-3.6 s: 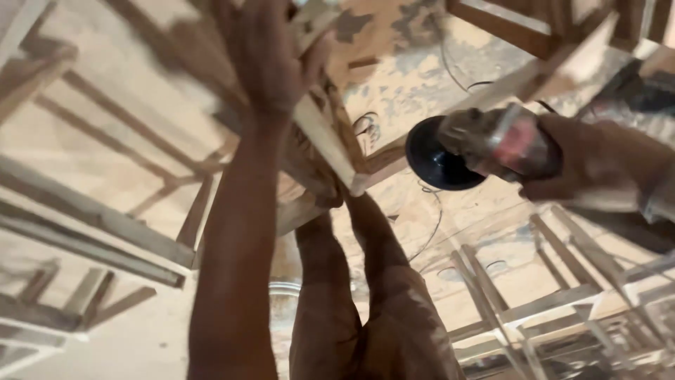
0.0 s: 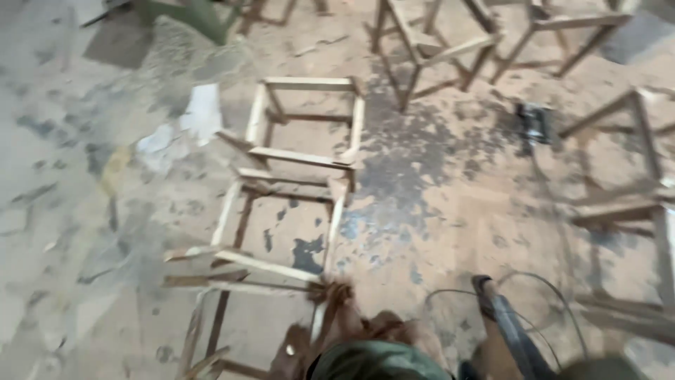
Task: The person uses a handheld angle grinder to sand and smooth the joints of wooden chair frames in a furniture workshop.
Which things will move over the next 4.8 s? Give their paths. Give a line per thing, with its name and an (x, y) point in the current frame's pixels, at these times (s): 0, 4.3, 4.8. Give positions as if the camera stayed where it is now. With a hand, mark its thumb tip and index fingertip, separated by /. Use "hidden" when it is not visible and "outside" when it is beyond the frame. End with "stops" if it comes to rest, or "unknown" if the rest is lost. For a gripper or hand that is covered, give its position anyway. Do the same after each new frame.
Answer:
red and black angle grinder: hidden (348, 275) (355, 236)

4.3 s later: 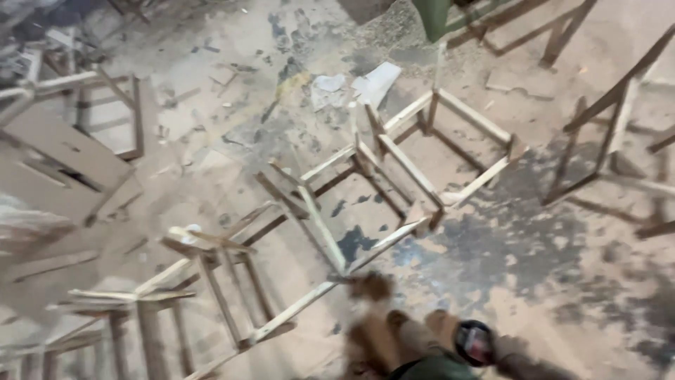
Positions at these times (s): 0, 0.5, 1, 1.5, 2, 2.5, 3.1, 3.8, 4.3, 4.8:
red and black angle grinder: (476, 343) (518, 324) (503, 323) (493, 369) (490, 369) (495, 365) (492, 365) (495, 363) (487, 364) (477, 361)
small wooden corner block: hidden hidden hidden hidden (401, 299) (431, 291) (433, 287) (429, 287) (430, 285) (424, 288)
right hand: (481, 315)/(484, 316) (506, 322)/(515, 317) (496, 325)/(497, 312) (483, 373)/(488, 364) (478, 373)/(484, 362) (479, 368)/(489, 360) (477, 367)/(487, 358) (481, 368)/(489, 360) (474, 369)/(481, 362) (467, 367)/(474, 358)

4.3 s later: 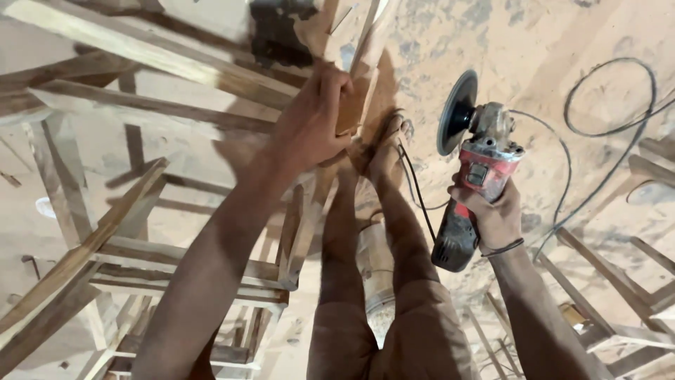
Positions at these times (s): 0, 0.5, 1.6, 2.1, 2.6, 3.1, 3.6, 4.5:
red and black angle grinder: (478, 174) (463, 180) (424, 168) (425, 175) (448, 177) (461, 182) (458, 177) (462, 176)
small wooden corner block: (353, 100) (347, 108) (350, 102) (352, 101) (351, 100) (340, 70) (354, 59) (360, 53)
left hand: (352, 123)/(346, 80) (340, 119)/(331, 95) (346, 114)/(344, 95) (348, 114)/(344, 94) (356, 122)/(328, 81) (357, 81)/(325, 39) (360, 69)/(337, 50) (374, 68)/(351, 50)
right hand: (459, 195)/(468, 172) (449, 200)/(457, 176) (408, 199)/(424, 162) (409, 205)/(426, 166) (434, 197)/(446, 175) (442, 201)/(449, 180) (441, 198)/(448, 178) (443, 195)/(449, 175)

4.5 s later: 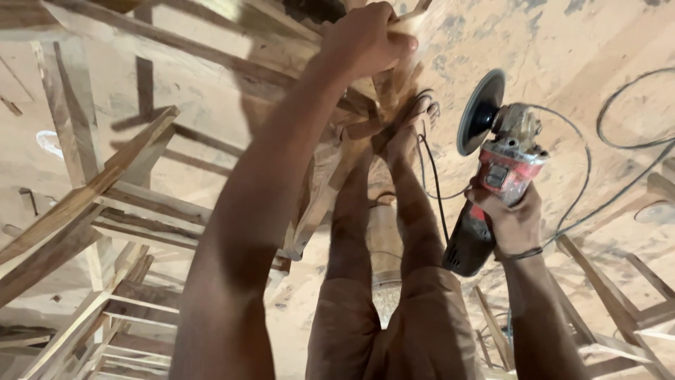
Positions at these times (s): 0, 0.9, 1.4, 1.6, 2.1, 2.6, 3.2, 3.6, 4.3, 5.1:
red and black angle grinder: (500, 175) (470, 172) (471, 153) (458, 161) (483, 166) (484, 182) (480, 176) (482, 175) (484, 177) (464, 170)
small wooden corner block: (404, 28) (391, 83) (391, 88) (384, 80) (393, 84) (360, 5) (389, 26) (393, 29) outside (399, 77)
left hand: (419, 47)/(393, 24) (363, 87)/(368, 76) (363, 88)/(366, 84) (359, 86)/(366, 80) (354, 83)/(355, 73) (380, 15)/outside (398, 36)/(380, 5) (402, 41)/(382, 16) (424, 32)/(408, 2) (363, 78)/(370, 61)
right hand: (476, 193)/(485, 173) (450, 201)/(464, 165) (450, 183)/(464, 160) (440, 191)/(462, 155) (464, 187)/(478, 165) (462, 203)/(472, 182) (463, 198)/(470, 178) (464, 196)/(472, 173) (464, 194)/(471, 176) (447, 196)/(461, 171)

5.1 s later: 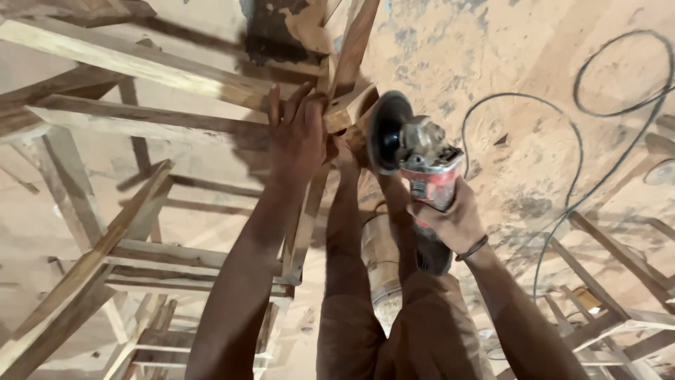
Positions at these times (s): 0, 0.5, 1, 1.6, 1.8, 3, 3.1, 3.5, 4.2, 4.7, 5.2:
red and black angle grinder: (427, 179) (411, 171) (404, 173) (446, 195) (449, 194) (446, 185) (447, 184) (448, 183) (451, 181) (442, 185) (407, 171)
small wooden corner block: (350, 109) (334, 109) (332, 107) (286, 104) (289, 44) (341, 61) (342, 60) (346, 59) (336, 71) (349, 110) (339, 108)
left hand: (319, 115)/(321, 100) (331, 131)/(323, 101) (320, 125)/(319, 98) (297, 112)/(281, 88) (294, 54)/(286, 31) (351, 67)/(338, 49) (352, 70)/(339, 53) (354, 71)/(338, 56) (338, 114)/(312, 57) (319, 117)/(317, 95) (319, 115)/(322, 103)
right hand: (416, 207)/(426, 181) (397, 206)/(409, 168) (393, 206)/(403, 179) (430, 221)/(434, 198) (433, 217)/(436, 194) (431, 209)/(434, 188) (431, 207)/(434, 188) (432, 208)/(434, 191) (437, 207)/(441, 186) (429, 211)/(435, 189) (393, 201)/(402, 170)

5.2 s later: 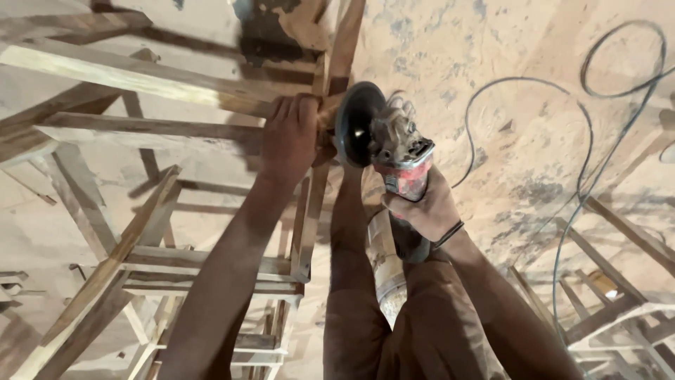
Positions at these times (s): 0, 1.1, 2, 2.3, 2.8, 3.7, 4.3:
red and black angle grinder: (401, 169) (417, 170) (423, 169) (423, 169) (425, 165) (387, 161) (385, 157)
small wooden corner block: (330, 110) (331, 107) (321, 49) (330, 52) (325, 59) (310, 99) (307, 96)
left hand: (311, 118)/(313, 106) (328, 123)/(306, 90) (329, 58)/(313, 42) (337, 58)/(320, 36) (331, 103)/(313, 36) (307, 114)/(303, 90) (305, 114)/(302, 89)
right hand: (388, 199)/(396, 168) (406, 197)/(413, 177) (414, 190)/(414, 170) (411, 189)/(414, 169) (412, 189)/(417, 170) (379, 190)/(387, 158) (377, 188)/(385, 158)

